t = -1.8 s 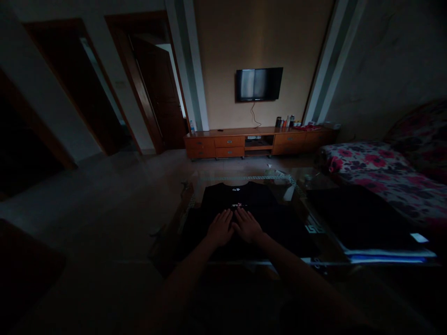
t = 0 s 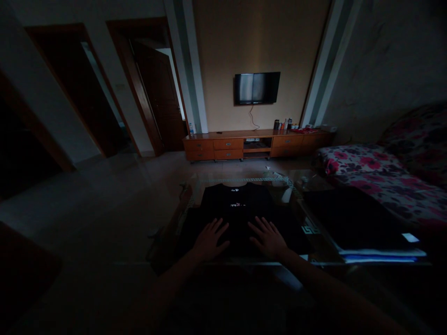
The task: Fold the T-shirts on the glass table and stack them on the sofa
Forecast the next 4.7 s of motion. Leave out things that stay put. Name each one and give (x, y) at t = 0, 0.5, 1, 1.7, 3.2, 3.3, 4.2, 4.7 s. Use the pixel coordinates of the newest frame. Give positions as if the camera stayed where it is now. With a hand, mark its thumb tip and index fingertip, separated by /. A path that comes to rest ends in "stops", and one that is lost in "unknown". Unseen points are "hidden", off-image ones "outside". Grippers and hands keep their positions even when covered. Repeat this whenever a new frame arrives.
black T-shirt with white print: (240, 225) (239, 224) (240, 224) (240, 228) (238, 228) (238, 228) (239, 222) (241, 235)
left hand: (227, 243)/(228, 225) (203, 238)/(197, 220) (200, 238)/(195, 219) (203, 228)/(199, 217) unknown
right hand: (253, 239)/(251, 223) (283, 232)/(283, 218) (285, 233)/(284, 217) (277, 226)/(283, 214) (270, 194)/(270, 190) (267, 191)/(266, 189) (272, 185)/(269, 181) (293, 230)/(288, 229)

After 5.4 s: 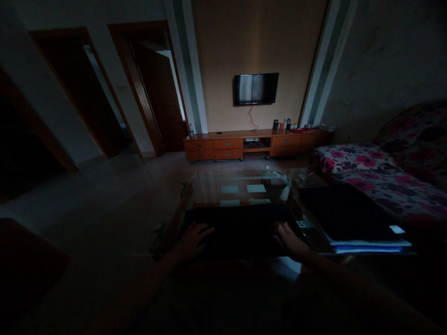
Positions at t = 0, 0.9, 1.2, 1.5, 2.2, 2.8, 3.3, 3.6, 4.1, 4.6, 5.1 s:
left hand: (201, 243)/(214, 227) (218, 224)/(215, 207) (220, 219)/(215, 208) (230, 219)/(225, 206) (233, 218)/(232, 206) (213, 216)/(207, 204) (208, 215)/(202, 204) (207, 211)/(203, 201) (222, 226)/(223, 213) (231, 232)/(236, 221) (211, 220)/(205, 208)
right hand: (276, 237)/(270, 228) (256, 218)/(256, 205) (252, 215)/(255, 205) (239, 218)/(241, 206) (235, 217)/(239, 204) (257, 213)/(262, 202) (262, 211)/(269, 202) (265, 207)/(271, 200) (249, 220)/(252, 209) (240, 225)/(240, 214) (258, 218)/(264, 206)

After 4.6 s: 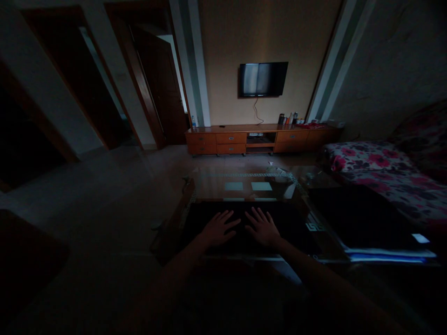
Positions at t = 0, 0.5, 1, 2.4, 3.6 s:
left hand: (236, 234)/(241, 221) (214, 219)/(208, 206) (235, 216)/(235, 204) (203, 210)/(201, 200) (235, 231)/(243, 220)
right hand: (245, 227)/(246, 213) (265, 218)/(270, 205) (233, 212)/(234, 203) (272, 209)/(280, 199) (245, 225)/(245, 212)

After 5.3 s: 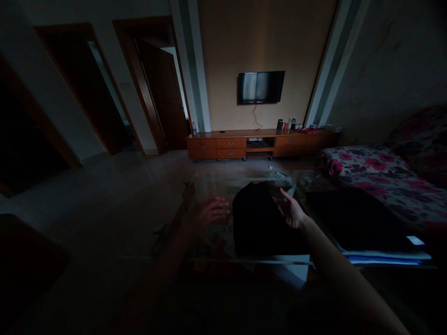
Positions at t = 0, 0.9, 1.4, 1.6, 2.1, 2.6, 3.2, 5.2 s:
black T-shirt with white print: (262, 221) (274, 229) (277, 232) (274, 231) (265, 231) (250, 249) (261, 229) (247, 214)
left hand: (219, 200)/(224, 201) (229, 224)/(228, 227) (231, 227)/(230, 231) (233, 228)/(233, 231) (244, 226)/(230, 193) (247, 236)/(243, 221) (225, 218)/(225, 217) (235, 249)/(237, 249)
right hand: (278, 190)/(266, 200) (283, 214)/(286, 211) (286, 215)/(288, 211) unknown

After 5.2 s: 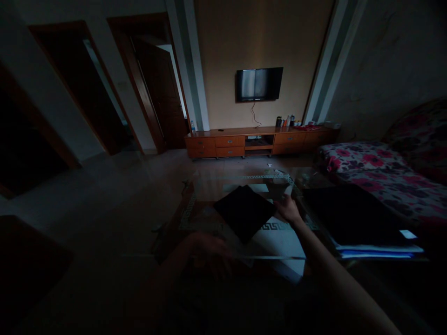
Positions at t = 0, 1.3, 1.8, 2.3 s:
black T-shirt with white print: (244, 212) (245, 221) (245, 226) (247, 223)
left hand: (232, 246)/(235, 246) (240, 235)/(239, 219) (226, 234)/(222, 218) (227, 235)/(220, 237)
right hand: (271, 202)/(274, 195) (251, 230)/(254, 215) (260, 232)/(263, 220) (266, 242)/(276, 243)

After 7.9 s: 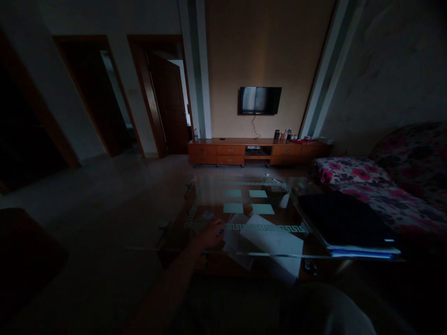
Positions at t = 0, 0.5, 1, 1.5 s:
black smartphone: hidden hidden (296, 244) (262, 233)

